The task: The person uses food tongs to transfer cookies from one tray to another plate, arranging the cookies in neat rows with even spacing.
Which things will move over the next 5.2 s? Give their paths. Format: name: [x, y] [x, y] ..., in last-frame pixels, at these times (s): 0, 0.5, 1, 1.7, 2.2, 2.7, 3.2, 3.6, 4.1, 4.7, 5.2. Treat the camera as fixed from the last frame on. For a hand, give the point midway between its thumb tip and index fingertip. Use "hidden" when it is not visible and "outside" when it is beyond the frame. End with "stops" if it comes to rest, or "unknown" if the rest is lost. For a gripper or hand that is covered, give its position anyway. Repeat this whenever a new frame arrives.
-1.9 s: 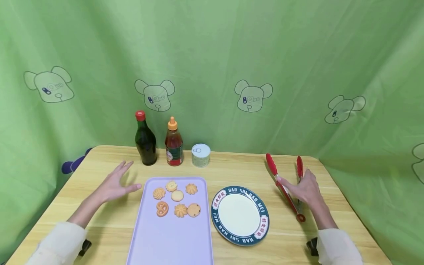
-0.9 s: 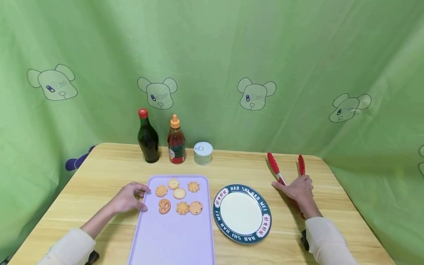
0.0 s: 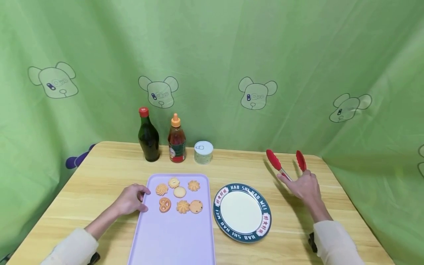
red and steel food tongs: [293, 180] [285, 179] [270, 182] [246, 192] [236, 202] [232, 206] [232, 206] [236, 206] [247, 208] [264, 209] [268, 210]
round cookie with dark specks: [195, 207] [195, 207] [195, 207] [195, 207] [195, 207] [195, 207] [196, 205] [198, 202] [208, 199] [226, 197] [231, 198]
right hand: [301, 175] [290, 175] [272, 178] [249, 188] [239, 199] [233, 204] [233, 207] [236, 206] [248, 206] [265, 207] [268, 208]

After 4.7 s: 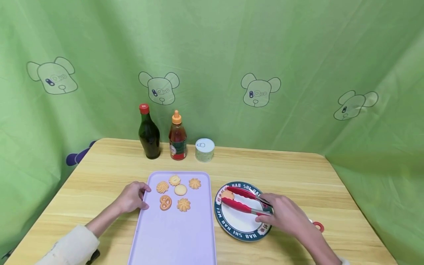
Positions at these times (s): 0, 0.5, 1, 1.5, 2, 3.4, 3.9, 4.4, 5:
red and steel food tongs: [266, 208] [270, 210] [269, 208] [259, 203] [237, 206] [221, 208] [230, 207] [251, 206] [277, 208]
flower-shaped swirl cookie: [184, 205] [184, 205] [184, 205] [184, 205] [184, 205] [184, 203] [192, 200] [211, 196] [237, 193]
right hand: [267, 206] [270, 207] [270, 205] [259, 201] [239, 204] [221, 208] [231, 206] [252, 205] [276, 205]

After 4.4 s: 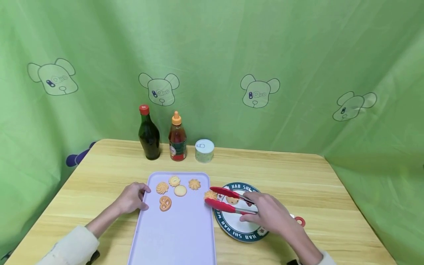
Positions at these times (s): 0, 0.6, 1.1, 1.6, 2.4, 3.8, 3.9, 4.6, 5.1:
red and steel food tongs: [250, 207] [277, 208] [286, 212] [286, 213] [262, 198] [225, 190] [225, 190] [233, 191] [248, 199]
flower-shaped swirl cookie: [211, 197] [237, 193] [246, 196] stops
flower-shaped swirl cookie: [194, 184] [194, 184] [194, 184] [194, 184] [194, 184] [194, 183] [194, 183] [198, 183] [210, 189]
right hand: [251, 205] [276, 205] [285, 209] [285, 210] [263, 195] [229, 189] [229, 189] [235, 190] [249, 198]

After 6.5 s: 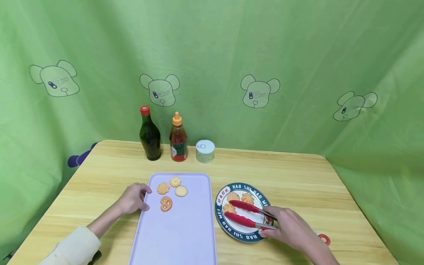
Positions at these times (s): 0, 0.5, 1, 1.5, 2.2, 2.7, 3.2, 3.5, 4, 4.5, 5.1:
red and steel food tongs: [272, 222] [267, 216] [248, 204] [223, 197] [212, 195] [212, 195] [219, 196] [226, 197] [243, 203] [264, 208] [283, 218]
plain pale round cookie: [181, 191] [181, 191] [181, 191] [181, 191] [181, 190] [182, 189] [187, 189] [192, 191] [205, 194] [224, 197] [241, 205]
right hand: [270, 219] [266, 213] [247, 201] [225, 196] [216, 197] [216, 196] [222, 197] [228, 197] [242, 202] [265, 206] [281, 216]

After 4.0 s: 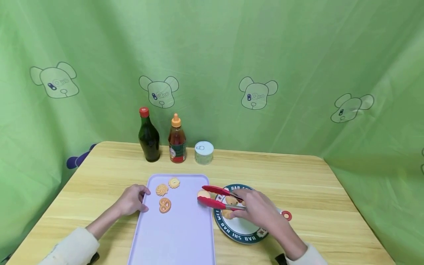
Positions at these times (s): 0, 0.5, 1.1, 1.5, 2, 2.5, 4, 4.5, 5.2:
red and steel food tongs: [242, 204] [263, 209] [281, 219] [284, 222] [284, 222] [271, 210] [208, 187] stops
plain pale round cookie: [204, 195] [223, 198] [240, 206] [242, 211] stops
right hand: [241, 203] [264, 207] [280, 217] [281, 221] [281, 221] [271, 209] [212, 187] stops

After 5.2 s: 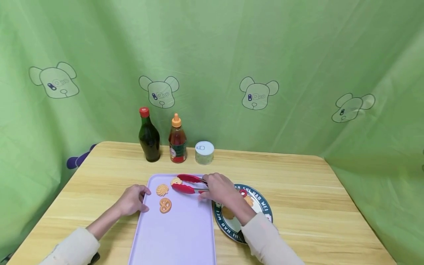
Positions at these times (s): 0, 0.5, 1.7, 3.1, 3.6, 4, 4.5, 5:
red and steel food tongs: [207, 187] [216, 190] [269, 210] [306, 231] [301, 222] [270, 210] [238, 209] [215, 207]
pale scalloped patterned cookie: [176, 182] [184, 184] [225, 196] [257, 213] [257, 212] [257, 212] hidden hidden
right hand: [212, 188] [221, 191] [270, 208] [301, 228] [295, 220] [270, 207] [240, 208] [216, 208]

